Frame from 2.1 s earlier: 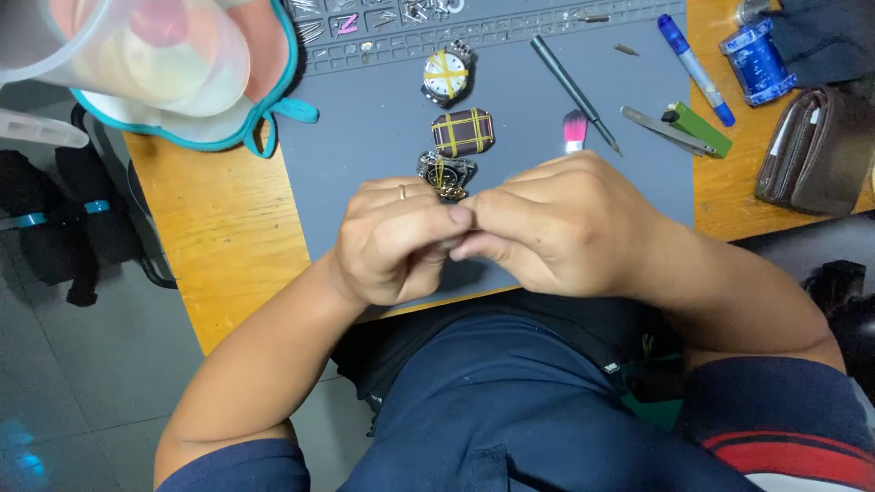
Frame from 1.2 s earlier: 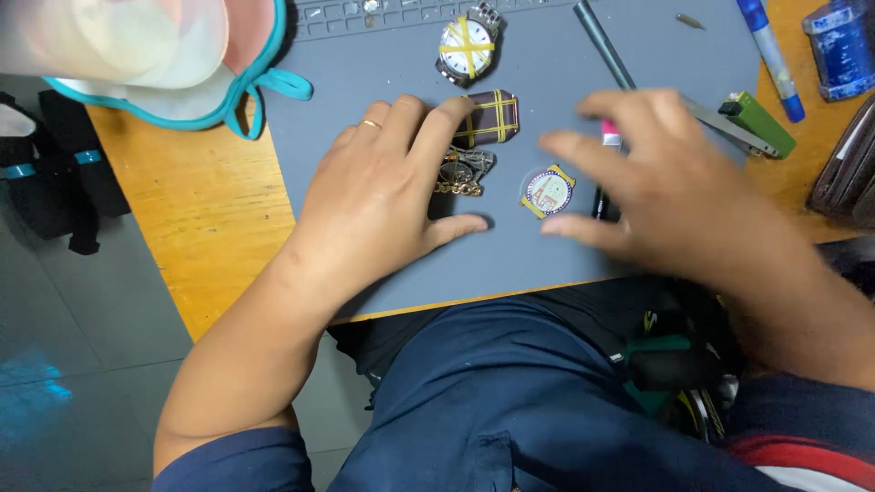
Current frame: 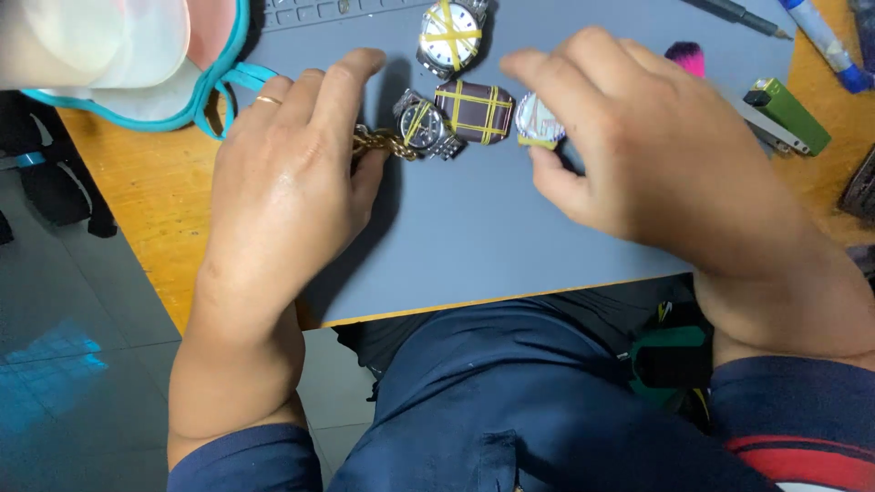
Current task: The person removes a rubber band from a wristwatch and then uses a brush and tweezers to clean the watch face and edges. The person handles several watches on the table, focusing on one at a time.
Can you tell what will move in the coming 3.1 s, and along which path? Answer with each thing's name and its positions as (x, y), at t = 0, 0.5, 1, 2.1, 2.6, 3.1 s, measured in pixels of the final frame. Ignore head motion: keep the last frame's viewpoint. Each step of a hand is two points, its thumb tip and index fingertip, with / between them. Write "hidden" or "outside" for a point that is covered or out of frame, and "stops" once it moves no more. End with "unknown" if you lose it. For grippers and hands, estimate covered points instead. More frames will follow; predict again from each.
round watch case with Eiffel Tower dial: (539, 120) (488, 168) (482, 168) (484, 173) (493, 174) (494, 179)
gold bracelet watch: (380, 142) (337, 122) stops
yellow rubber band: hidden (489, 139) (491, 149) (493, 155) (495, 160) (497, 167)
left hand: (374, 150)/(373, 61) (482, 193)/(473, 107) (474, 180)/(487, 131) (470, 184)/(490, 142) (469, 185)/(481, 135) (472, 189)/(487, 145)
right hand: (547, 152)/(519, 69) (488, 173)/(511, 134) (519, 141)/(513, 144) (509, 152)/(521, 155) (514, 165)/(516, 165) (509, 165)/(520, 171)

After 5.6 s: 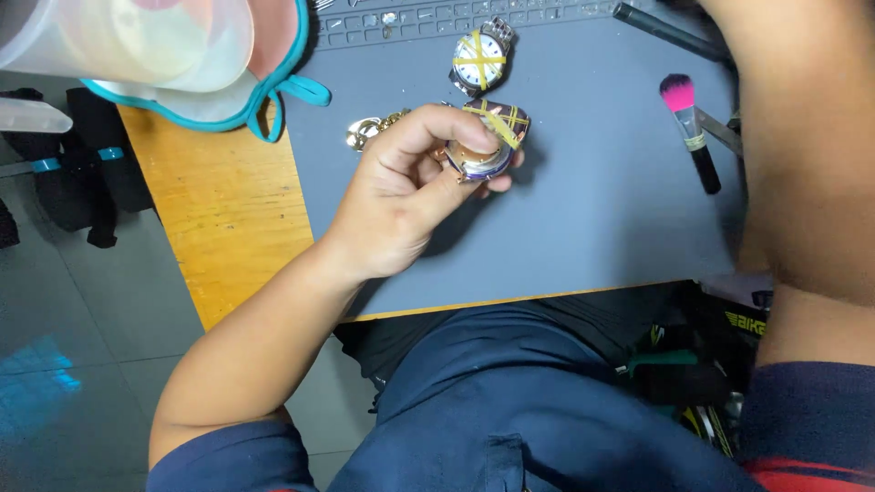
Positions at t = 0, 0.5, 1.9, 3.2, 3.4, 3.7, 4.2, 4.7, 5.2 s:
round watch case with Eiffel Tower dial: (479, 154) (475, 137) (501, 147) (508, 172) (506, 172) (503, 160) (508, 156) (513, 170) (517, 179)
yellow rubber band: (502, 130) (496, 125) (518, 162) (527, 186) (526, 186) (524, 168) (523, 174) (525, 186) (532, 194)
left hand: (479, 170)/(486, 148) (477, 157)/(473, 99) (490, 147)/(507, 139) (505, 173)/(518, 161) (506, 180)/(518, 161) (503, 165)/(513, 152) (502, 157)/(515, 153) (498, 161)/(523, 167) (512, 174)/(525, 173)

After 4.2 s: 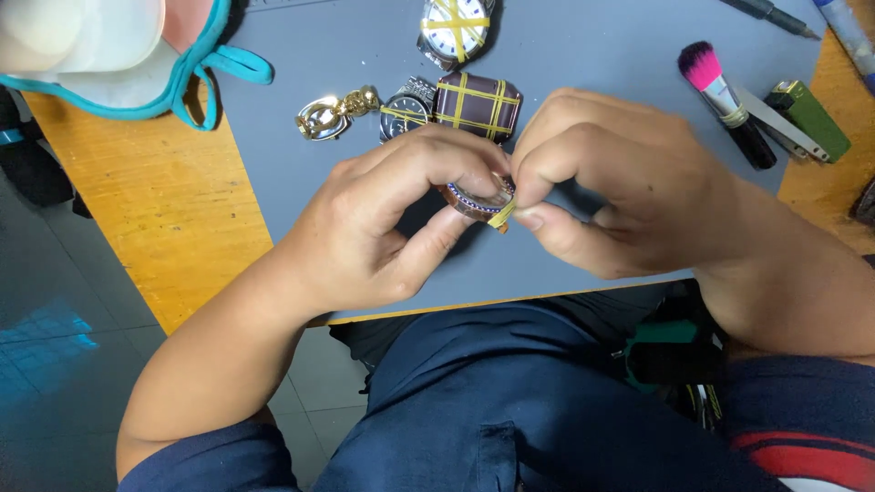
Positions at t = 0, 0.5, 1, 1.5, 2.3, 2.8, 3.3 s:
round watch case with Eiffel Tower dial: (480, 198) (486, 216) (493, 224) (475, 192) (409, 156) (454, 176) (443, 167)
yellow rubber band: (502, 215) (504, 232) (513, 240) (525, 205) (556, 208) hidden hidden
left hand: (470, 202)/(490, 191) (465, 208)/(500, 207) (485, 220)/(504, 214) (474, 199)/(486, 185) (419, 166)/(423, 141) (457, 198)/(439, 165) (438, 193)/(472, 125)
right hand: (518, 198)/(524, 198) (525, 218)/(520, 217) (531, 225)/(534, 225) (550, 225)/(564, 225) (589, 142)/(595, 140) unknown

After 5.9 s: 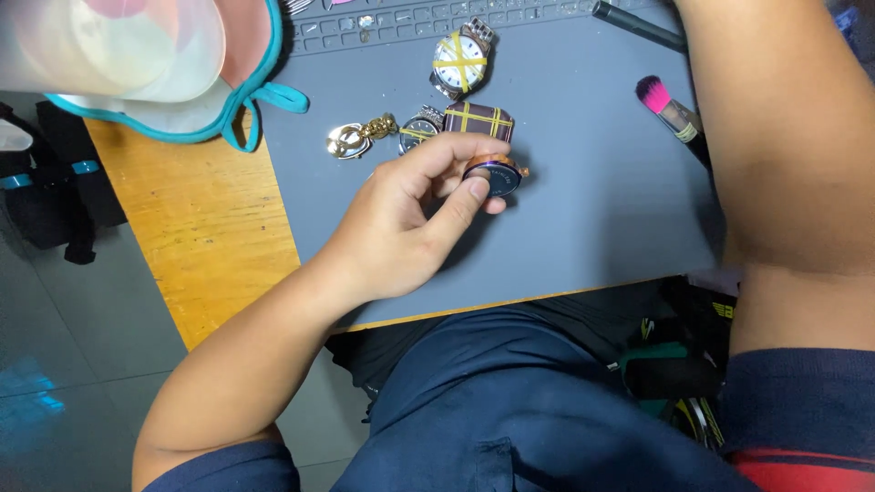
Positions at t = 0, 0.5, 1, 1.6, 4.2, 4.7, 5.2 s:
round watch case with Eiffel Tower dial: (494, 174) (497, 199) (519, 249) (462, 198) (534, 129) stops
gold bracelet watch: (358, 137) (358, 137) (358, 137) (358, 137) (345, 153) (360, 145) (396, 159)
left hand: (482, 185)/(505, 150) (492, 211)/(515, 191) (485, 259)/(518, 247) (422, 195)/(398, 205) (356, 171)/(304, 116) (352, 162)/(322, 151) (412, 185)/(392, 183)

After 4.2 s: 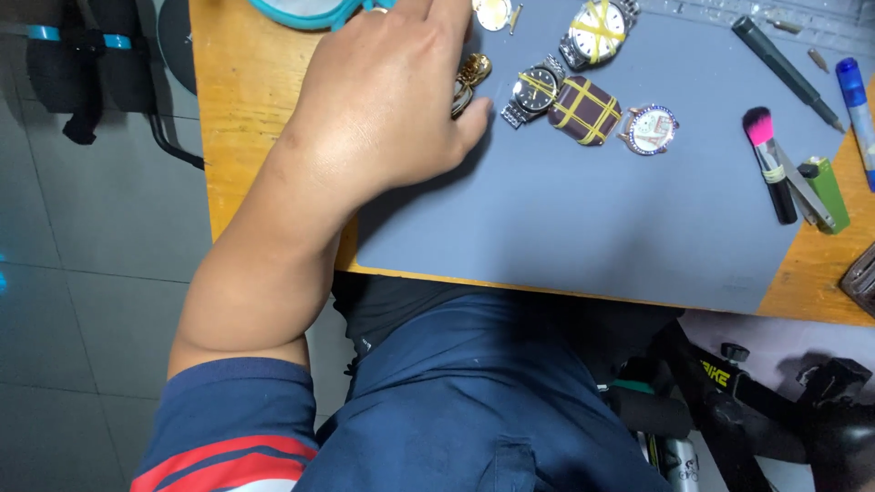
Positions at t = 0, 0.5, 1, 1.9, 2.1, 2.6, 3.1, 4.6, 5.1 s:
gold bracelet watch: (469, 82) (476, 83) (554, 93) (580, 176) (579, 182) (575, 192) (575, 192) (624, 189) (599, 184)
left hand: (474, 104)/(450, 26) (463, 97)/(439, 76) (567, 121)/(546, 113) (604, 111)/(641, 112) (609, 113)/(644, 116) (609, 125)/(640, 120) (607, 126)/(642, 120) (639, 189)/(628, 190) (614, 169)/(599, 189)

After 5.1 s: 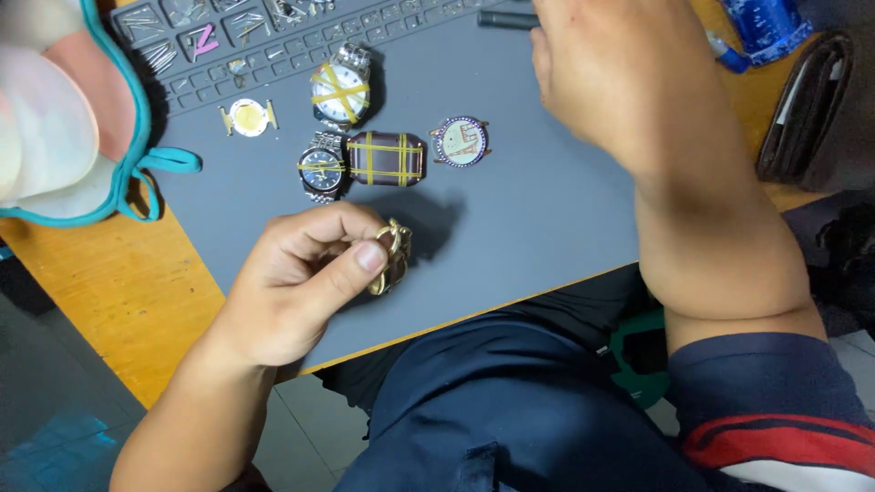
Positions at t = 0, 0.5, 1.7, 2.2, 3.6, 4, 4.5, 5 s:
gold bracelet watch: (390, 256) (373, 242) (336, 246) (333, 241) (364, 209) (368, 235) (371, 234) (371, 229)
black pen-shaped tool: (540, 35) (516, 40) (534, 256) (524, 261) (488, 90) stops
small metal tool bit: (464, 34) (464, 34) (464, 34) (464, 34) hidden (387, 232) (389, 225) (378, 222)
left hand: (376, 251)/(384, 266) (350, 236)/(374, 241) (308, 239)/(349, 228) (307, 231)/(343, 223) (338, 223)/(361, 183) (351, 251)/(365, 217) (354, 250)/(370, 218) (356, 243)/(366, 214)

